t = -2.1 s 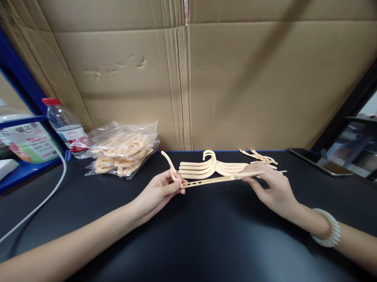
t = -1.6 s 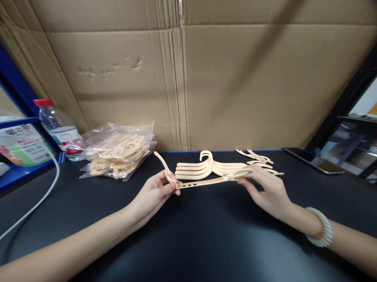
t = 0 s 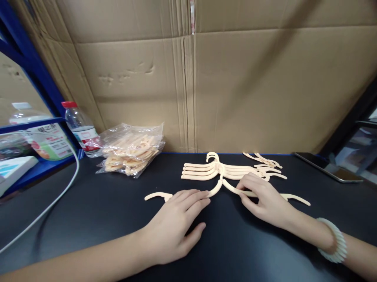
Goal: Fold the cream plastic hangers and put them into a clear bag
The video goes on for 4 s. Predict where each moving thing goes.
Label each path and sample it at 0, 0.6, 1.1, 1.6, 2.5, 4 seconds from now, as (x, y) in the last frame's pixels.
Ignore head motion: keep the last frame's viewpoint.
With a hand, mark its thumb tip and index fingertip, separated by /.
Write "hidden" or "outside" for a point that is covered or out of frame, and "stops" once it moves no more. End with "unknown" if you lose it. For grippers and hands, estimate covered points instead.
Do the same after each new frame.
cream hanger end piece: hidden hidden hidden hidden (273, 152) (193, 197)
left hand: (202, 225)/(216, 203) (202, 225)/(212, 201) (201, 222)/(210, 198) (200, 218)/(211, 200) (198, 219)/(212, 207) (219, 208)/(210, 213)
right hand: (242, 192)/(241, 197) (232, 198)/(225, 175) (229, 193)/(224, 172) (263, 161)/(258, 160) (287, 157)/(283, 158) (237, 174)/(240, 175)

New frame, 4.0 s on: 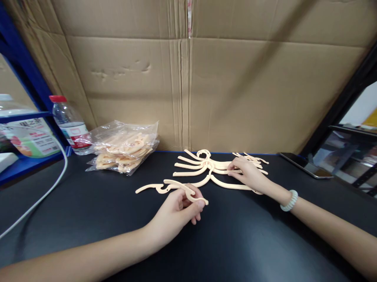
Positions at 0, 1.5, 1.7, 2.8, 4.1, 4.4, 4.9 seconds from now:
cream plastic hanger: (209, 167) (233, 161) (234, 161) (215, 157) (210, 181) (213, 180) (213, 178)
cream hanger end piece: (187, 190) (164, 162) (165, 163) (154, 167) (154, 184) (157, 182) (161, 177)
left hand: (210, 200)/(201, 205) (180, 172)/(174, 173) (180, 173)/(175, 174) (171, 179)/(166, 178) (195, 233)/(210, 213) (195, 232)/(211, 211) (196, 232)/(211, 209)
right hand: (228, 172)/(230, 173) (247, 167)/(244, 165) (247, 167)/(243, 165) (242, 173)/(234, 167) (235, 195)/(229, 188) (235, 190)/(230, 189) (236, 186)/(232, 186)

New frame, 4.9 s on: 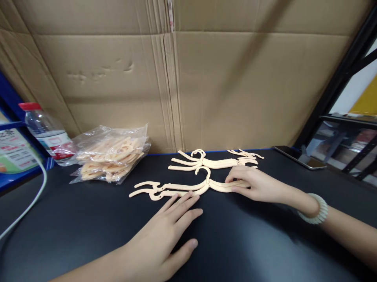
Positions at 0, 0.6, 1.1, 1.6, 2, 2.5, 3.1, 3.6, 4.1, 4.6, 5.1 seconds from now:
cream plastic hanger: (202, 164) (202, 164) (202, 164) (202, 164) (202, 164) (203, 163) (203, 161) (219, 149) (222, 158) (221, 163) (213, 164)
cream hanger end piece: hidden (250, 154) (252, 154) (235, 145) (193, 207) (178, 191) (174, 188) (152, 163) (155, 165) (158, 167) (148, 171)
left hand: (191, 242)/(206, 214) (192, 239)/(206, 213) (191, 239)/(206, 215) (196, 231)/(209, 215) (202, 206)/(203, 216) (196, 197)/(188, 208) (193, 201)/(190, 204) (167, 172)/(163, 174) (168, 176)/(164, 177) (169, 183)/(163, 182) (166, 187)/(159, 185)
right hand: (232, 186)/(228, 186) (261, 155)/(257, 153) (260, 156)/(258, 159) (245, 150)/(243, 153) (205, 210)/(203, 213) (231, 170)/(228, 168) (227, 167)/(229, 168) (241, 160)/(236, 160) (242, 162)/(237, 162) (242, 163)/(236, 163) (239, 167)/(233, 167)

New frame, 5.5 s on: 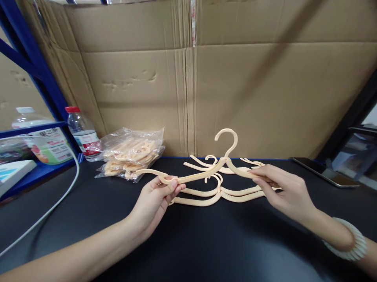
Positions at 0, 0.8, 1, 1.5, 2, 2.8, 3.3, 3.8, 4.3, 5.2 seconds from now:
cream plastic hanger: (225, 160) (220, 198) (221, 199) (222, 196) (225, 193) stops
cream hanger end piece: (159, 175) (157, 196) (157, 197) (161, 198) (164, 195) (167, 191) (156, 190) (162, 194) (166, 195) (166, 195)
left hand: (177, 182)/(175, 180) (206, 251)/(221, 244) (204, 251)/(221, 244) (202, 247)/(219, 233) (203, 248)/(219, 229) (204, 247)/(220, 228) (191, 205)/(195, 184) (196, 216)/(207, 196) (203, 233)/(214, 209) (200, 236)/(224, 235)
right hand: (256, 177)/(250, 174) (255, 208)/(256, 211) (257, 207)/(256, 210) (260, 201)/(251, 200) (238, 203)/(228, 184) (255, 198)/(249, 190) (255, 199)/(249, 191) (255, 201)/(246, 186) (244, 196)/(241, 200) (241, 217)/(241, 224)

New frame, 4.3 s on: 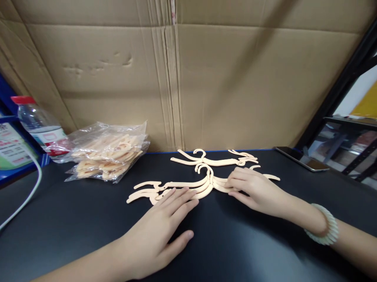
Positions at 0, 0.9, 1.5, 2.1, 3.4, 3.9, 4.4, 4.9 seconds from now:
cream hanger end piece: hidden (239, 153) (239, 153) (239, 153) (243, 150) (185, 194) (177, 198) (172, 203)
left hand: (189, 231)/(200, 205) (185, 235)/(209, 230) (185, 235)/(209, 231) (185, 236)/(209, 231) (184, 238)/(207, 233) (197, 209)/(199, 183) (182, 188)/(190, 199) (198, 216)/(192, 207)
right hand: (229, 189)/(227, 193) (227, 210)/(227, 217) (227, 210)/(227, 217) (239, 168)/(233, 166) (251, 155)/(244, 152) (223, 208)/(201, 193) (229, 175)/(219, 170) (228, 167)/(229, 169)

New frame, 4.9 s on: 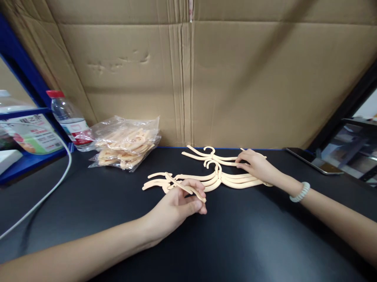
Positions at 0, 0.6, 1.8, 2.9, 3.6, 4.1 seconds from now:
cream plastic hanger: (211, 157) (231, 148) (225, 163) (221, 146) (219, 177) (219, 187)
cream hanger end piece: (187, 190) (155, 155) (159, 162) (152, 162) (156, 194) (157, 190)
left hand: (210, 203)/(204, 195) (178, 161)/(174, 163) (180, 173)/(167, 175) (172, 169)/(165, 168) (200, 236)/(213, 229) (199, 234)/(214, 220)
right hand: (236, 163)/(237, 166) (253, 161)/(246, 156) (256, 165)/(248, 164) (254, 166)/(244, 160) (253, 187)/(253, 191) (257, 187)/(256, 191)

